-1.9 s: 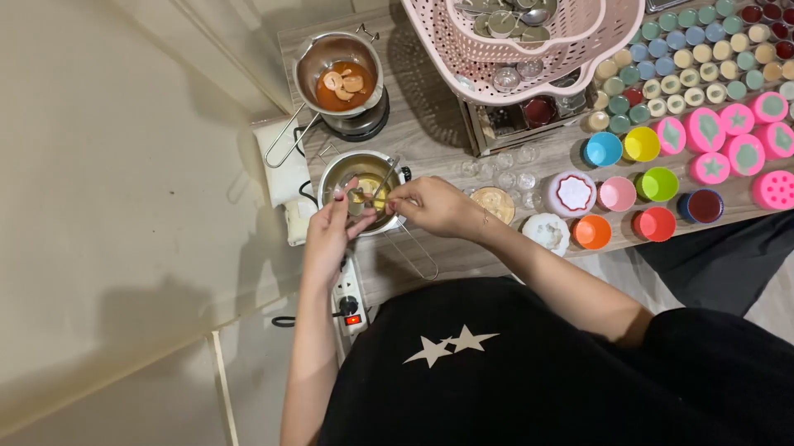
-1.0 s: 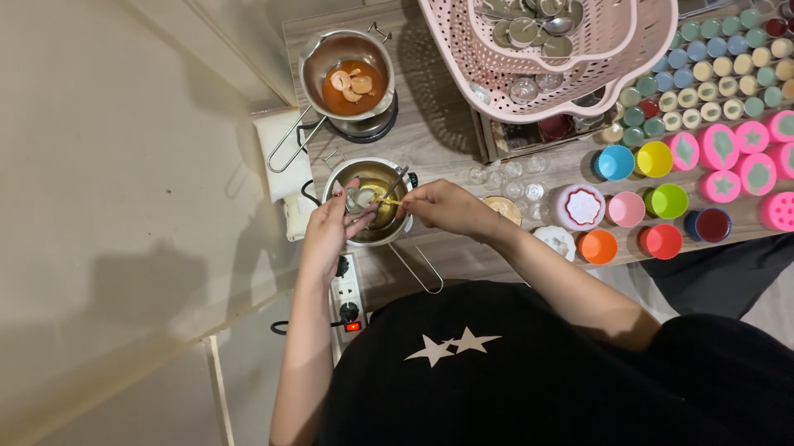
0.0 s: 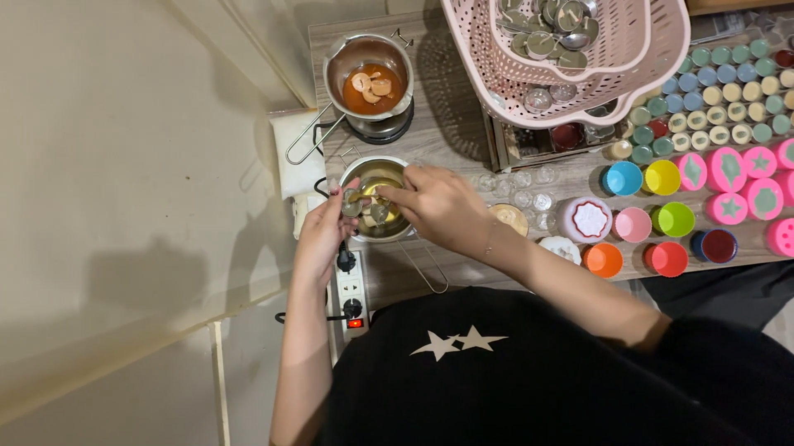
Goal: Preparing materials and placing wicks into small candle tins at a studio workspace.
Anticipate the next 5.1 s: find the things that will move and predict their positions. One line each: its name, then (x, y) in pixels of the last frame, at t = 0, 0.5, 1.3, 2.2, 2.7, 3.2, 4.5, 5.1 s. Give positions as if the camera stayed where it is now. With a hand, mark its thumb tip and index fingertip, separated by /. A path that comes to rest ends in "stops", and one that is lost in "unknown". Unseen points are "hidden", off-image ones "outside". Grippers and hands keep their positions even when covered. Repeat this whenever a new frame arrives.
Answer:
small gold spoon: (376, 198) (379, 191) hidden (383, 182) (386, 182) (384, 182) (384, 181) (368, 172)
small round tealight cup: (351, 202) (357, 200) (364, 194) (359, 187) (357, 189) (360, 192) (362, 191) (376, 190)
left hand: (338, 189)/(359, 182) (346, 184)/(360, 175) (355, 178)/(366, 171) (350, 174)/(362, 165) (342, 174)/(364, 169) (344, 174)/(369, 171) (341, 182)/(365, 183) (364, 192)/(376, 181)
right hand: (400, 208)/(381, 190) (402, 200)/(386, 181) (404, 191)/(397, 183) (410, 195)/(405, 188) (415, 197)/(394, 178) (410, 198)/(390, 176) (410, 195)/(399, 191) (384, 193)/(383, 180)

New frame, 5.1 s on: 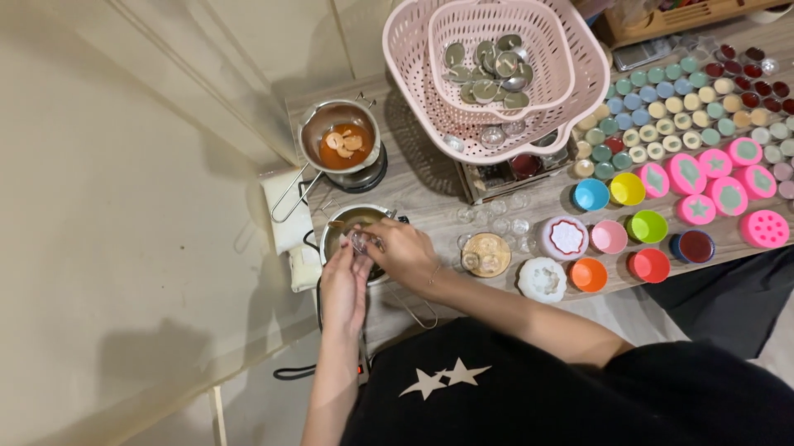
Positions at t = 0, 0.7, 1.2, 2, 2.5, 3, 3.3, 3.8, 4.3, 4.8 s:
small gold spoon: (349, 227) (345, 232) (348, 237) (638, 169) (603, 70) (597, 113) (593, 141) (586, 191) (570, 201) (517, 225)
small round tealight cup: (359, 242) (356, 246) (356, 249) (286, 212) (319, 216) (360, 222) (390, 225) (451, 231) (431, 246) (431, 246)
left hand: (348, 245)/(358, 233) (346, 244)/(360, 231) (349, 246)/(362, 235) (279, 206)/(293, 199) unknown
right hand: (365, 244)/(363, 232) (367, 255)/(370, 247) (367, 253)/(366, 242) (612, 187)/(608, 190) (581, 85)/(581, 85) (569, 61)/(563, 58) (601, 134)/(591, 135) (584, 216)/(575, 215) (579, 225)/(570, 217) (520, 247)/(520, 240)

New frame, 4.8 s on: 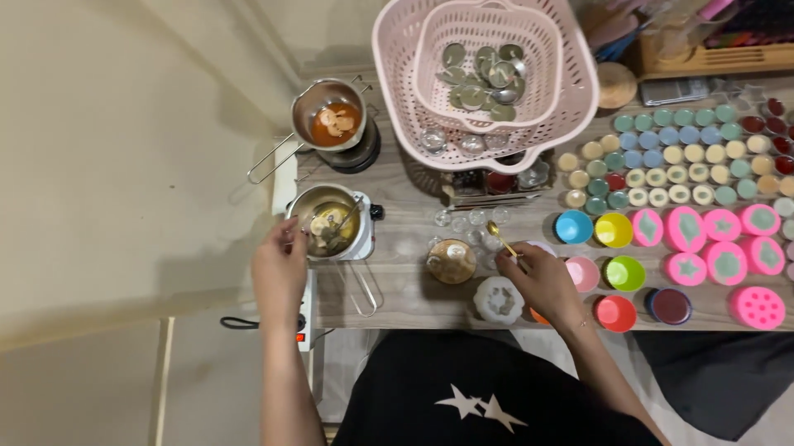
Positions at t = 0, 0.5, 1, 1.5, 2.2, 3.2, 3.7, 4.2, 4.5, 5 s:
small gold spoon: (504, 242) (460, 256) (511, 258) (481, 250) (422, 265) (505, 158) (512, 143) hidden hidden hidden
small round tealight cup: (459, 98) (456, 87) (452, 75) (448, 61) (337, 223) (354, 221) (351, 233) (380, 224) (365, 233) (339, 218)
left hand: (303, 228)/(291, 219) (452, 118)/(461, 85) (489, 112)/(493, 88) (461, 81)/(452, 45) (313, 218)/(342, 205) (330, 214)/(359, 205) (326, 223)/(358, 214) (354, 221)/(380, 205) (353, 231)/(374, 217) (318, 208)/(348, 208)
right hand: (500, 263)/(505, 257) (462, 273)/(471, 274) (509, 275)/(514, 272) (494, 271)/(494, 268) (436, 281)/(436, 279) (526, 182)/(525, 161) (504, 164)/(514, 139) (393, 227)/(401, 219) (362, 236)/(372, 240) (340, 213)/(340, 228)

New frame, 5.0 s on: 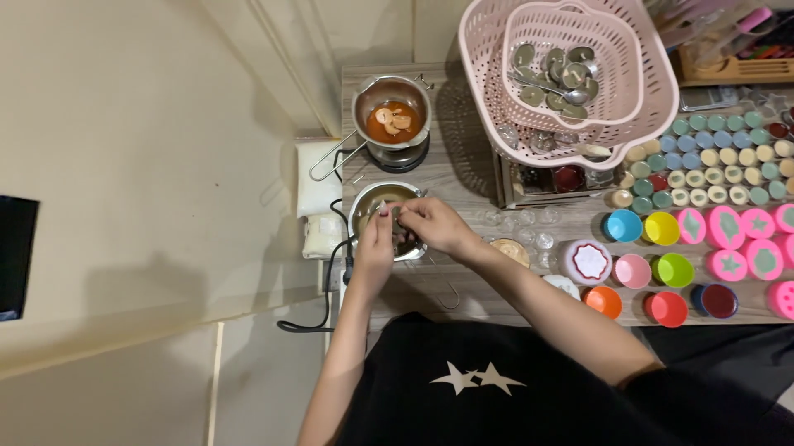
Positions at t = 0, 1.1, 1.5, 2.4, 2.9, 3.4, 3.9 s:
small round tealight cup: (397, 221) (363, 233) (371, 225) (385, 225) stops
left hand: (384, 210)/(408, 210) (346, 227)/(369, 213) (354, 220)/(386, 203) (368, 213)/(402, 215) (373, 212)/(399, 224) (371, 207)/(401, 233) (374, 201)/(401, 231)
right hand: (402, 215)/(399, 231) (575, 149)/(590, 149) (579, 149)/(581, 143) (429, 262)/(427, 254) (434, 267)/(427, 246) (436, 259)/(431, 251) (425, 244)/(426, 247)

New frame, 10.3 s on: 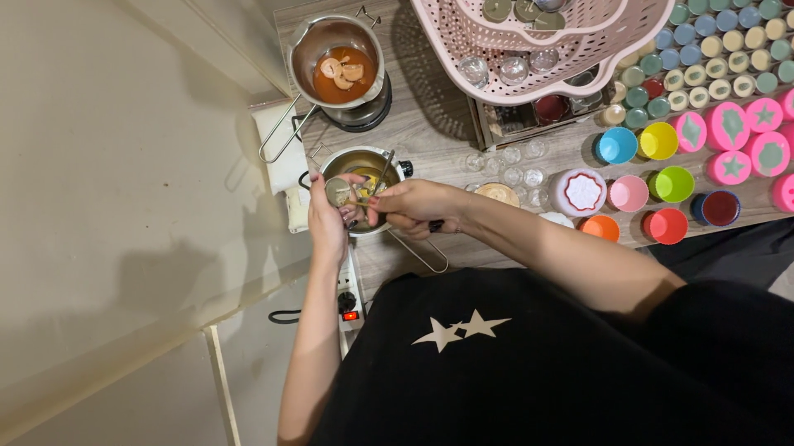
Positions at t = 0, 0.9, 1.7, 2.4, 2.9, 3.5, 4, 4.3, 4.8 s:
small gold spoon: (361, 203) (380, 186) (357, 187) (383, 177) (358, 197) (359, 192) (364, 183) (364, 178) (372, 187)
small round tealight cup: (337, 191) (326, 206) (344, 199) (324, 199) (337, 199) (341, 192) (343, 189) (344, 185) (336, 179)
left hand: (314, 176)/(359, 185) (308, 184)/(341, 205) (329, 176)/(361, 201) (303, 179)/(347, 190) (316, 181)/(350, 174) (324, 172)/(350, 165) (328, 173)/(350, 166) (326, 168)/(352, 164) (327, 171)/(339, 156)
right hand: (373, 201)/(377, 224) (399, 193)/(385, 180) (382, 198)/(367, 191) (401, 184)/(393, 177) (376, 205)/(366, 201) (379, 197)/(369, 189) (381, 186)/(374, 181) (384, 182)/(378, 179) (392, 192)/(387, 185)

